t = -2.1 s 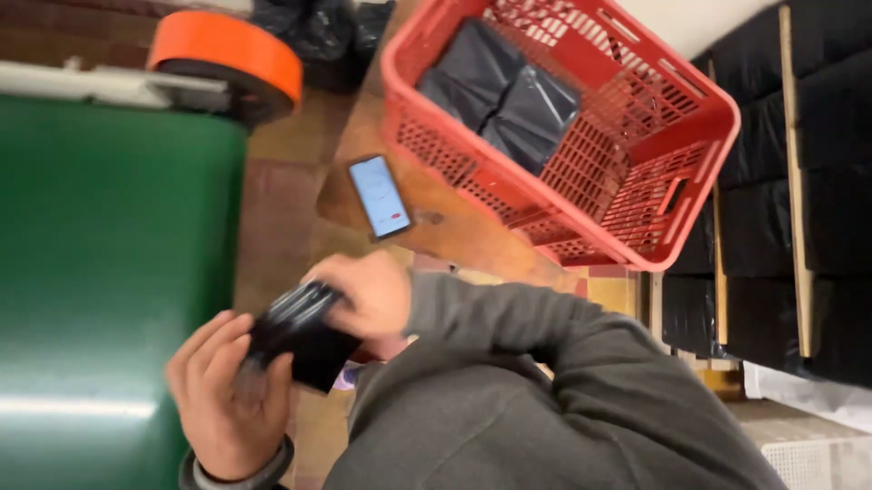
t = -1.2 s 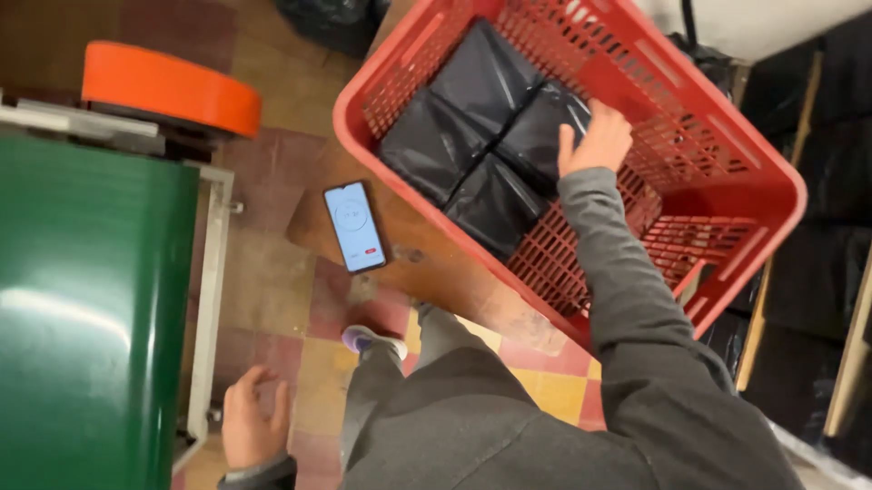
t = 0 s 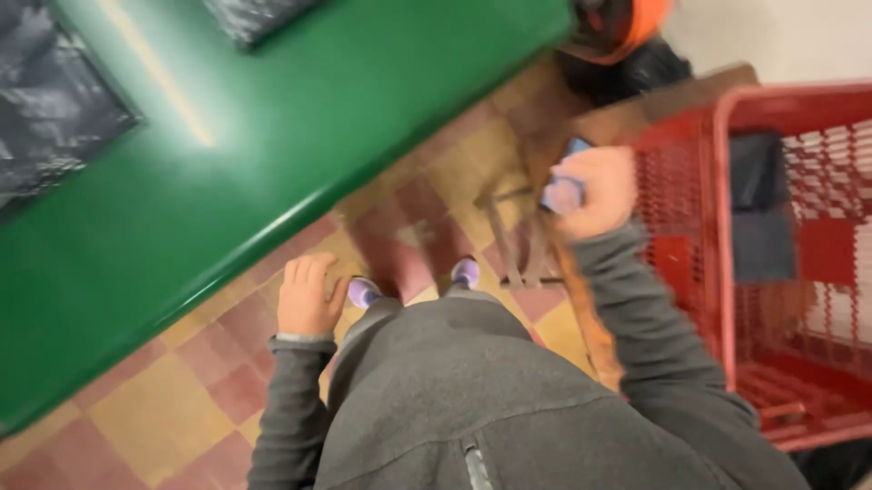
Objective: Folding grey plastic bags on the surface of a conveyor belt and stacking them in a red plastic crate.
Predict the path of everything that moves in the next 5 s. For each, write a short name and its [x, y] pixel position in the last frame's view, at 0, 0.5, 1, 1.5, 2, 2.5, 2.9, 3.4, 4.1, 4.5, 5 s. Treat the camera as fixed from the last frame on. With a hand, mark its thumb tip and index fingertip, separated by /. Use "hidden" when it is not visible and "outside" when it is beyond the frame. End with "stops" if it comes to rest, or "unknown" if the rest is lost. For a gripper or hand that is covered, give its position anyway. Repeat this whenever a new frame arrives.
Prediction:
glossy grey plastic bag: [52, 106] [52, 106] [71, 150] [108, 52] [128, 34] [106, 71] [97, 82] [206, 104] [182, 91] stops
matte grey plastic bag: [259, 16] [259, 16] [259, 16] [259, 16] [259, 16] [259, 16] [259, 16] [259, 16] [259, 16] outside outside
left hand: [347, 279]/[333, 259] [225, 266]/[186, 229] [138, 297]/[131, 279] outside [10, 18]/outside outside/[87, 88] [103, 169]/[74, 144] [153, 95]/[186, 127] [386, 175]/[387, 116] [413, 137]/[412, 127] outside
right hand: [551, 185]/[561, 170] [267, 246]/[215, 206] [285, 227]/[272, 222] outside outside [172, 75]/[156, 66] [199, 116]/[167, 94] [248, 143]/[248, 129] [451, 147]/[440, 80] [552, 104]/[534, 72] outside

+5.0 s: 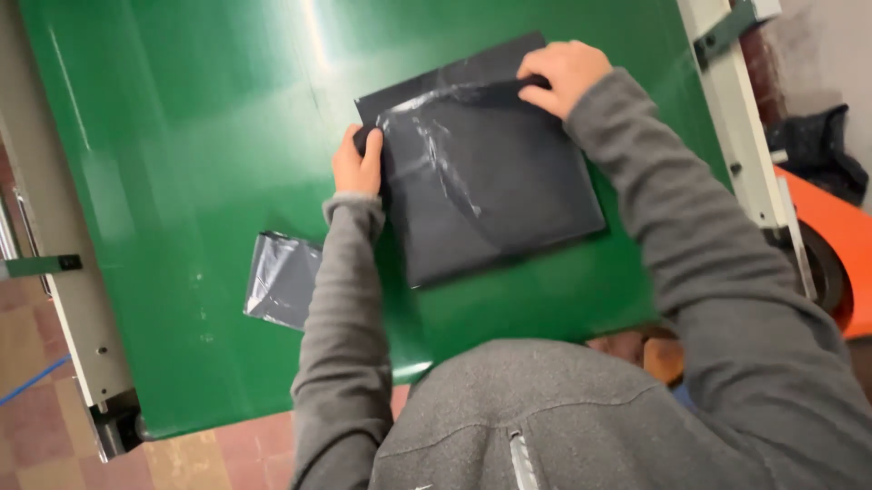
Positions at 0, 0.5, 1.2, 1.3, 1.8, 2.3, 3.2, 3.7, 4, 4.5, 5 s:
glossy grey plastic bag: [283, 279] [283, 279] [283, 279] [283, 279] [283, 279] [283, 279] [296, 280] [293, 279] [304, 285] [414, 438] outside
matte grey plastic bag: [484, 166] [484, 169] [482, 194] [480, 191] [532, 219] [568, 198] [352, 229] [363, 224] [363, 243] [397, 331] outside
left hand: [378, 131]/[372, 132] [396, 103]/[358, 87] [382, 221]/[379, 204] [428, 257]/[383, 224] [510, 264]/[505, 261] [516, 194]/[494, 180] [249, 262]/[238, 259] [257, 259]/[249, 251] [286, 259]/[255, 250] [406, 413]/[404, 399] outside/[645, 479]
right hand: [523, 94]/[525, 78] [502, 72]/[502, 48] [547, 227]/[537, 218] [545, 227]/[535, 219] [519, 300]/[495, 284] [576, 227]/[557, 221] [346, 274]/[359, 243] [329, 277]/[353, 235] [325, 290]/[347, 248] [421, 419]/[447, 399] outside

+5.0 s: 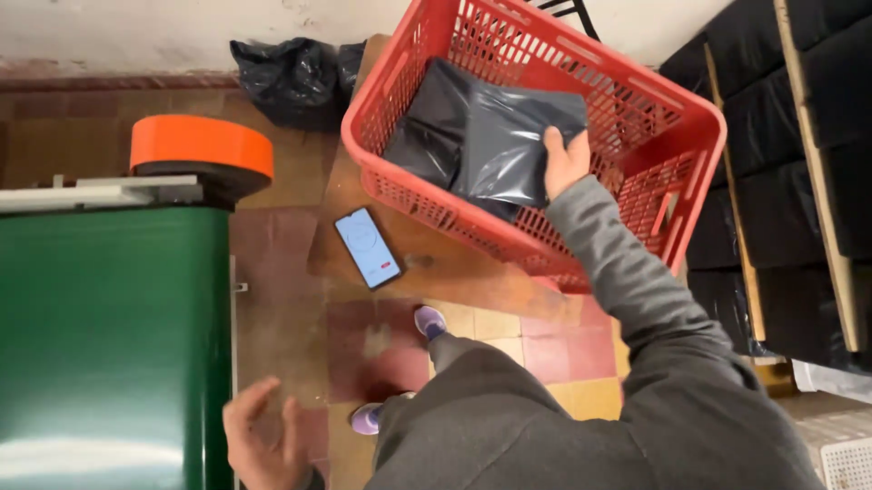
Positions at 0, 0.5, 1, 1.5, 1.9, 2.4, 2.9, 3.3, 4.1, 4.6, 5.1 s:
glossy grey plastic bag: [518, 144] [491, 185] hidden hidden hidden hidden hidden hidden hidden hidden hidden
matte grey plastic bag: [518, 144] [491, 185] hidden hidden hidden hidden hidden hidden hidden hidden hidden
left hand: [292, 398]/[265, 384] [308, 407]/[290, 395] outside outside outside outside outside outside outside outside outside
right hand: [552, 130]/[557, 108] [516, 193]/[520, 203] [252, 407]/[234, 405] outside outside outside outside outside outside outside outside

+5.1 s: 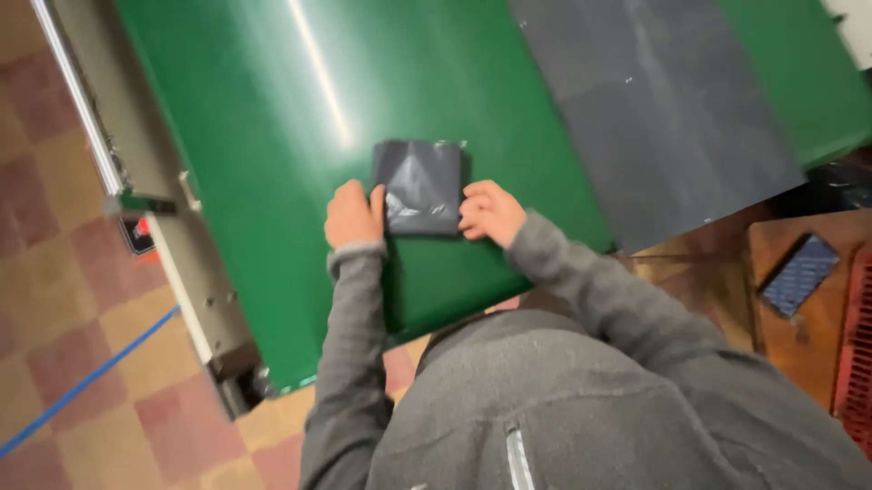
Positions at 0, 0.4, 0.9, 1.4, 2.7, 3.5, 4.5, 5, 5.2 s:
glossy grey plastic bag: [418, 188] [419, 190] [419, 190] [419, 190] [419, 190] [419, 190] [426, 195] [544, 219] [723, 283]
matte grey plastic bag: [654, 116] [654, 116] [671, 82] [601, 78] [640, 98] [665, 122] [428, 185] [522, 215] [682, 276]
left hand: [382, 189]/[362, 200] [638, 249]/[654, 228] [626, 174]/[617, 173] [507, 29]/[489, 31] [597, 180]/[592, 145] [645, 109]/[612, 111] [408, 183]/[362, 166] [516, 218]/[520, 192] [685, 264]/[727, 247]
right hand: [468, 216]/[466, 194] [720, 238]/[733, 173] [780, 121]/[772, 110] outside [693, 128]/[687, 117] [678, 155]/[667, 144] [446, 185]/[458, 144] [541, 224]/[567, 152] [697, 277]/[717, 241]

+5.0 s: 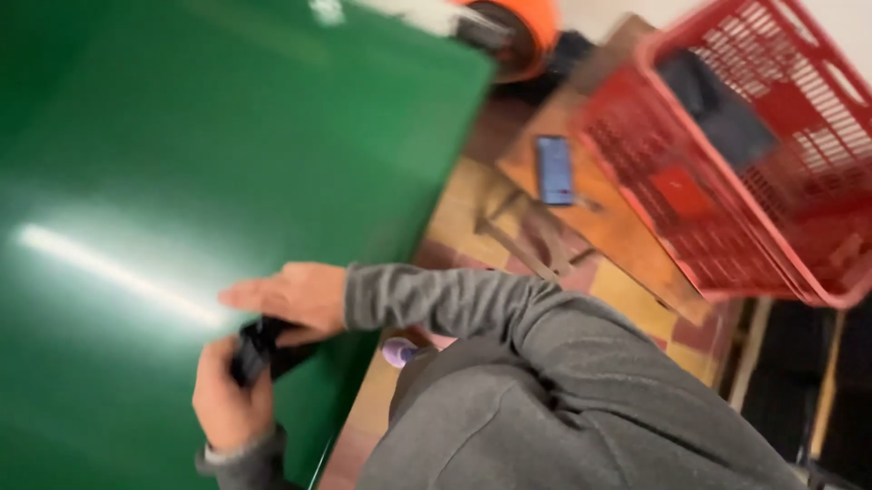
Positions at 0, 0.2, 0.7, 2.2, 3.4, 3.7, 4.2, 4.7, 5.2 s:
glossy grey plastic bag: [262, 354] [416, 295] [717, 95] hidden hidden hidden hidden hidden hidden
matte grey plastic bag: [264, 350] [419, 293] [714, 96] hidden hidden hidden hidden hidden hidden
glossy grey plastic bag: hidden hidden hidden hidden [159, 417] [161, 416] [175, 359] [159, 367] [187, 408]
left hand: [258, 358]/[237, 341] [397, 293]/[402, 266] [530, 218]/[525, 192] [431, 330]/[415, 318] outside outside [28, 426]/[20, 433] [83, 405]/[126, 380] outside/[109, 469]
right hand: [279, 348]/[228, 295] [425, 287]/[406, 257] [739, 102]/[751, 92] [489, 253]/[482, 243] [357, 388]/[327, 396] [287, 352]/[274, 348] [105, 287]/[91, 274] [112, 301]/[95, 299] [246, 369]/[233, 374]

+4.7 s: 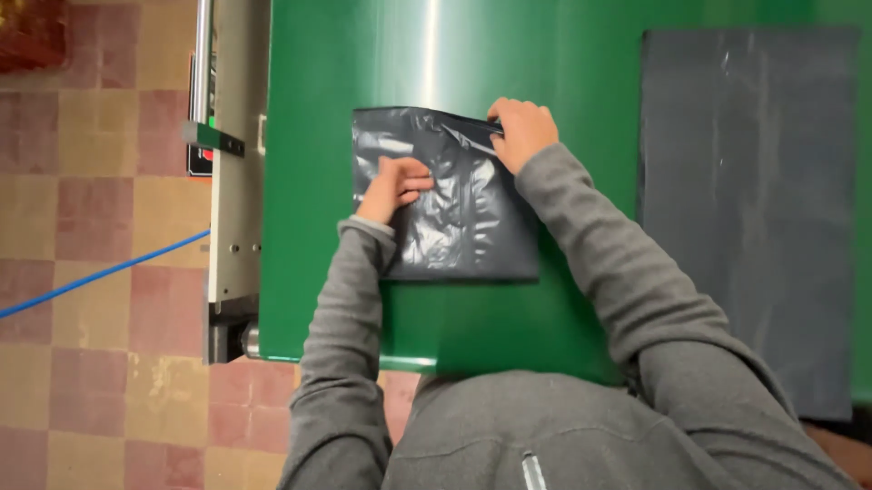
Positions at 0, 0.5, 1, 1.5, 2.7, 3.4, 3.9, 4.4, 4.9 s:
glossy grey plastic bag: [447, 197] [433, 251] [458, 268] [493, 263] [492, 272] stops
matte grey plastic bag: [749, 204] [749, 204] [749, 204] [749, 204] [751, 254] [723, 242] [714, 273] [728, 285] [734, 296]
left hand: [404, 164]/[423, 173] [323, 215]/[357, 204] [403, 317]/[398, 312] [457, 250]/[436, 250] [661, 181]/[651, 178] [694, 185]/[687, 160] [570, 221]/[627, 226] [650, 340]/[660, 318] [736, 273]/[708, 286]
right hand: [496, 137]/[495, 124] [490, 290]/[487, 288] [434, 334]/[421, 313] [509, 300]/[510, 295] [851, 204]/[852, 188] [759, 171]/[774, 144] [809, 325]/[807, 314] [772, 345]/[774, 321] [724, 355]/[716, 356]

